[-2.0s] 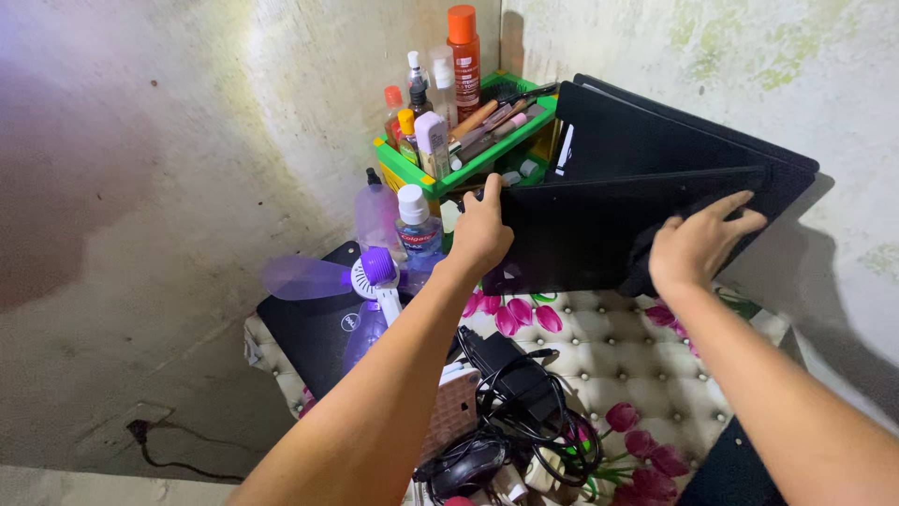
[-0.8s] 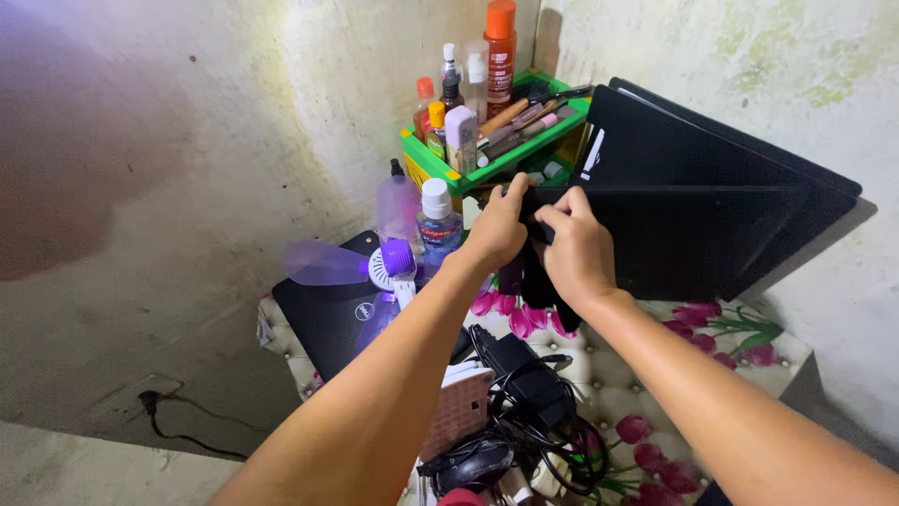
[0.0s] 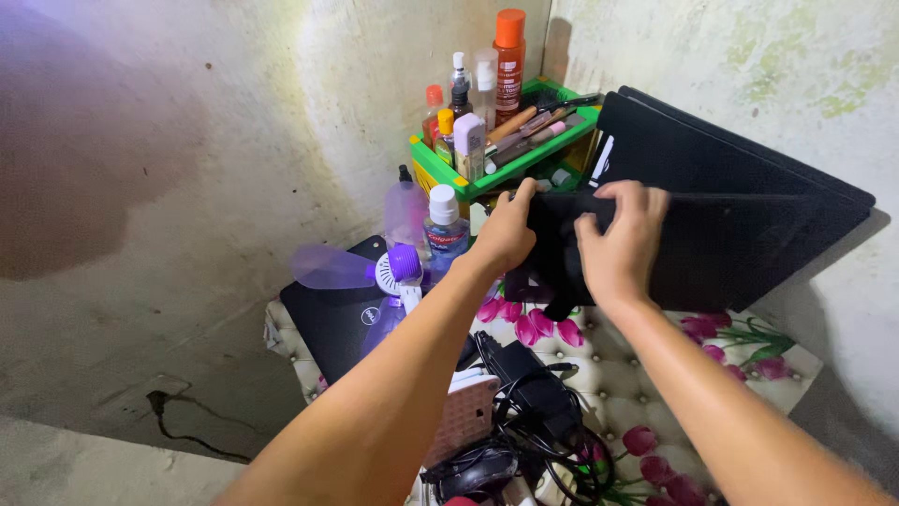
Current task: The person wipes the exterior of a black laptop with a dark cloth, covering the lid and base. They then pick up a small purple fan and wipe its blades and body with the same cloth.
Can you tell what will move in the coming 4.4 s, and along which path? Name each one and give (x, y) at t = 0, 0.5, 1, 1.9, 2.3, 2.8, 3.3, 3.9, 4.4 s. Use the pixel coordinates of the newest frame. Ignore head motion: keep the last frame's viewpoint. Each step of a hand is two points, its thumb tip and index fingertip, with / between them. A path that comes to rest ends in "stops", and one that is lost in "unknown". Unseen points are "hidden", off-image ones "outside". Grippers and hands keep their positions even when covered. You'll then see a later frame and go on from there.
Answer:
black laptop: (666, 253) (651, 248) (662, 241) (645, 276) (626, 301) (607, 331) (602, 327) (605, 328) (591, 323)
dark cloth: (565, 253) (697, 309) (711, 302) (727, 349) (716, 364) (699, 379) (689, 371) (689, 371) (638, 341)
left hand: (521, 233)/(536, 186) (532, 237)/(542, 189) (559, 220)/(533, 170) (561, 203)/(517, 238) (557, 223)/(516, 247) (547, 262)/(519, 272) (534, 264)/(518, 273) (541, 278)/(521, 276) (500, 335)/(493, 318)
right hand: (591, 220)/(604, 203) (730, 270)/(786, 261) (740, 262)/(770, 237) (753, 297)/(757, 302) (727, 318)/(728, 325) (704, 341)/(710, 345) (705, 337)/(702, 342) (713, 331)/(722, 333) (607, 339)/(611, 296)

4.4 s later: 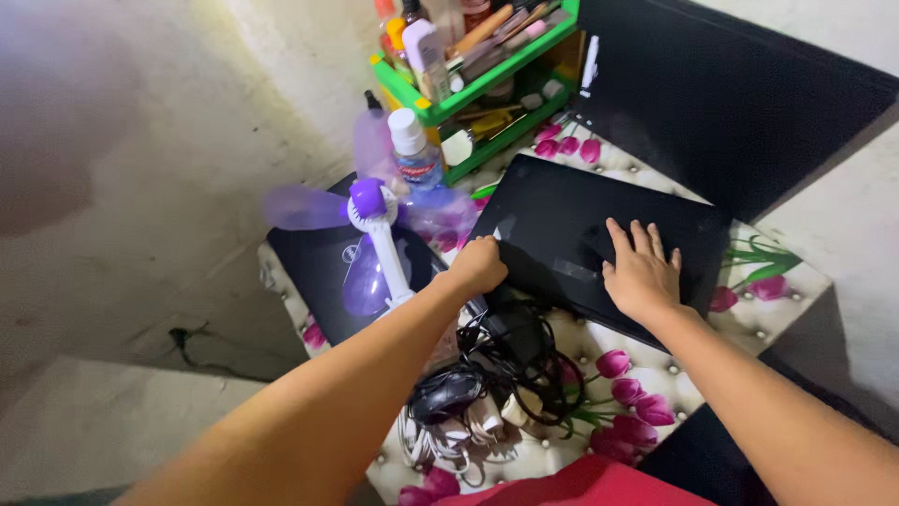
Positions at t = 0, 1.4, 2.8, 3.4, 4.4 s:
black laptop: (593, 249) (605, 251) stops
dark cloth: (635, 267) (598, 245) stops
black clipboard: (723, 105) (723, 105) (747, 103) (745, 99) (734, 90)
left hand: (496, 264)/(491, 247) (507, 235)/(504, 217) (527, 240)/(527, 228) (518, 246)/(522, 218) (518, 251)/(522, 216)
right hand: (605, 266)/(612, 218) (590, 223)/(598, 193) (798, 176)/(824, 207) (797, 177)/(805, 195) (792, 160)/(779, 188)

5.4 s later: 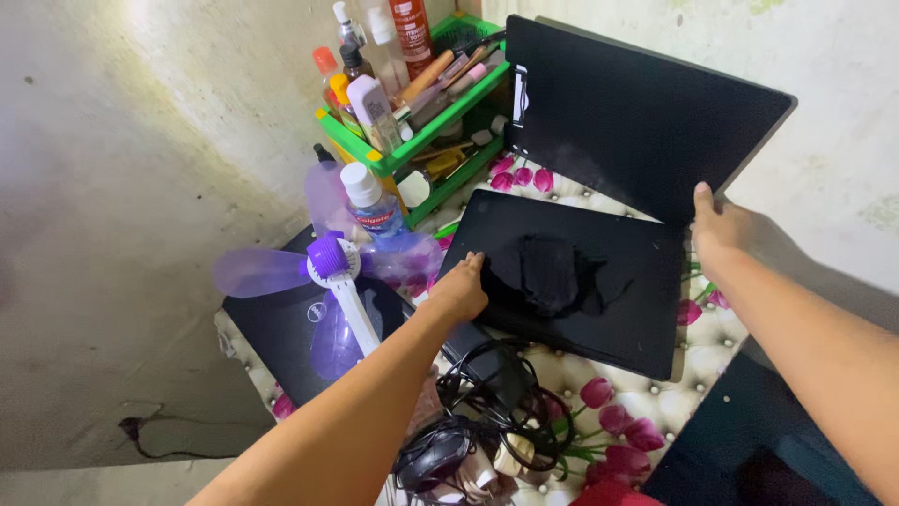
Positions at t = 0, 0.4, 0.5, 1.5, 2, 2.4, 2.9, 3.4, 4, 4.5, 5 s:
dark cloth: (555, 275) (555, 275) (555, 275) (555, 275) (508, 272) (496, 230) (552, 278) (498, 250) (514, 283) (513, 276) (502, 261)
left hand: (476, 290)/(479, 252) (474, 285)/(464, 261) (479, 289)/(464, 257) (456, 271)/(444, 261) (440, 276)/(436, 270) (447, 278)/(443, 275) (448, 274)/(447, 272) (443, 275)/(441, 273) (442, 274)/(437, 272) (430, 277)/(427, 273) (435, 284)/(431, 277)
right hand: (699, 187)/(702, 215) (701, 184)/(703, 201) (703, 187)/(703, 207) (597, 252)/(613, 247) (476, 301)/(455, 279) (484, 247)/(477, 216) (522, 301)/(510, 264) (478, 279)/(459, 245) (504, 319)/(475, 286) (482, 312)/(467, 276) (471, 290)/(454, 263)

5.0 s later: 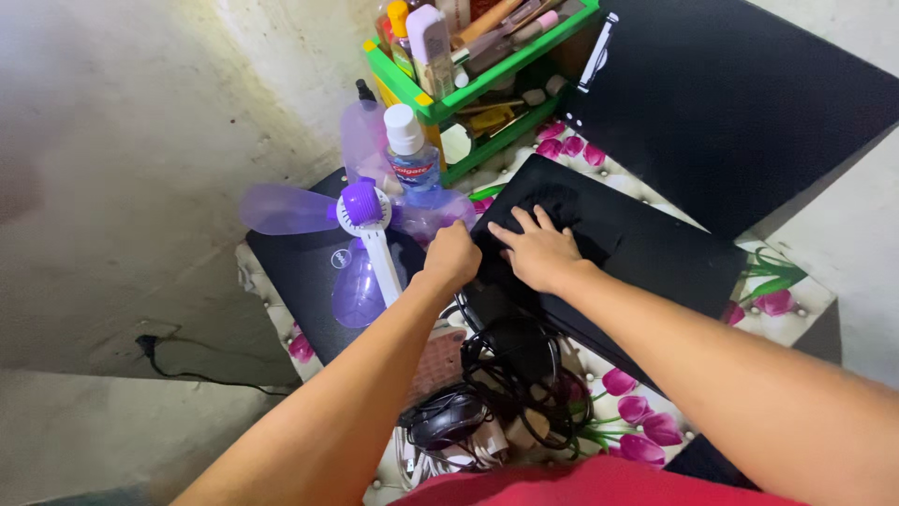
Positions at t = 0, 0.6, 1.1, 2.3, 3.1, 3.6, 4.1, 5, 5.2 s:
dark cloth: (545, 232) (542, 242) (546, 225) (543, 207) (576, 249) (561, 246) (545, 230) (539, 209) (549, 218)
left hand: (465, 245)/(461, 237) (459, 243)/(449, 238) (461, 249)/(456, 248) (482, 239)/(480, 238) (477, 248)/(476, 245) (474, 250)/(474, 249) (490, 227)/(484, 225) (494, 227)/(495, 229) (494, 228)/(495, 231)
right hand: (506, 257)/(491, 227) (511, 273)/(483, 251) (510, 243)/(495, 213) (518, 232)/(496, 201) (549, 287)/(523, 257) (527, 282)/(503, 245) (506, 265)/(494, 233) (507, 230)/(493, 197) (512, 239)/(497, 206)

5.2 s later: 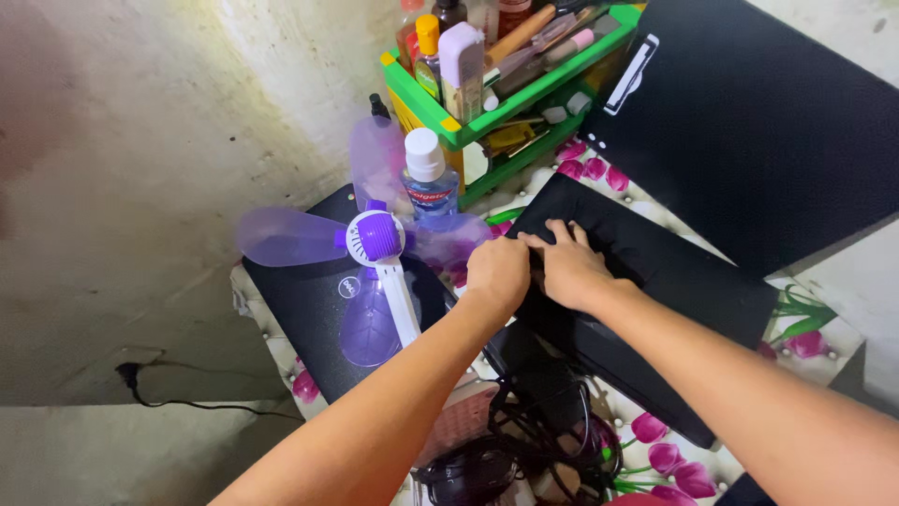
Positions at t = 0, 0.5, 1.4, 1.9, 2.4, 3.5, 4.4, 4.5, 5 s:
dark cloth: (573, 250) (590, 278) (576, 255) (620, 271) (576, 275) (577, 270) (597, 296) (586, 288) (584, 291)
left hand: (515, 259)/(515, 261) (513, 273)/(508, 261) (511, 265)/(510, 263) (512, 267)/(511, 258) (511, 271)/(506, 262) (503, 272)/(497, 268) (489, 265)/(484, 260) stops
right hand: (535, 273)/(519, 236) (556, 317)/(539, 274) (538, 277)/(517, 249) (592, 285)/(575, 249) (549, 307)/(515, 274) (556, 306)/(514, 266) (588, 323)/(545, 286) (574, 321)/(529, 282) (562, 323)/(524, 299)

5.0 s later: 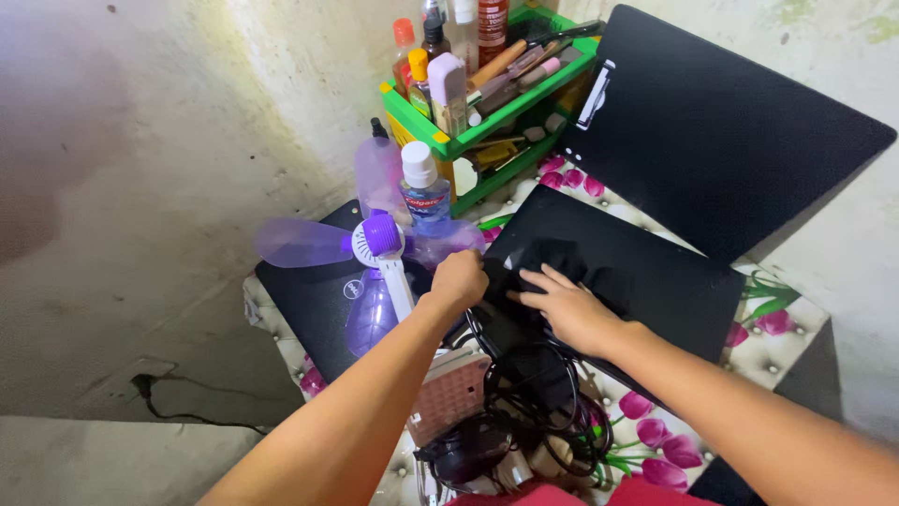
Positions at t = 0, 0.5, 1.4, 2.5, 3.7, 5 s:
dark cloth: (565, 281) (573, 289) (704, 349) (571, 208) (592, 293) (586, 301)
left hand: (475, 272)/(477, 266) (500, 289)/(498, 268) (559, 319)/(568, 273) (551, 278)/(530, 231) (534, 312)/(527, 238) (528, 315)/(507, 244)
right hand: (548, 312)/(512, 293) (558, 321)/(517, 295) (662, 351)/(652, 312) (543, 228)/(532, 198) (574, 315)/(555, 267) (565, 303)/(579, 268)

